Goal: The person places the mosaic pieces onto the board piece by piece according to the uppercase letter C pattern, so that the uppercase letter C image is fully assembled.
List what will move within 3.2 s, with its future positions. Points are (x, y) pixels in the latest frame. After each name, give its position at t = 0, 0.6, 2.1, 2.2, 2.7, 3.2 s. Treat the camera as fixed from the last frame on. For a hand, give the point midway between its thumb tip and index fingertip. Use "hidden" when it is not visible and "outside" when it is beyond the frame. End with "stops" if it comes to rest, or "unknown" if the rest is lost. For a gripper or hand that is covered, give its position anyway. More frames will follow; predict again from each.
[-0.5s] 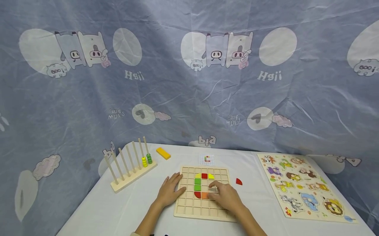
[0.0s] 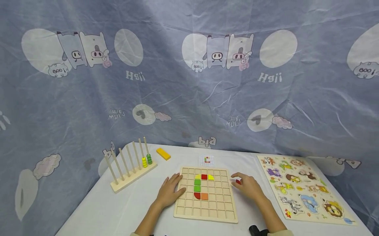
red quarter-circle mosaic piece: (239, 182) (239, 183) (240, 184) (239, 183) (219, 190) (213, 196)
right hand: (235, 180) (241, 184) (244, 185) (242, 184) (223, 192) (217, 198)

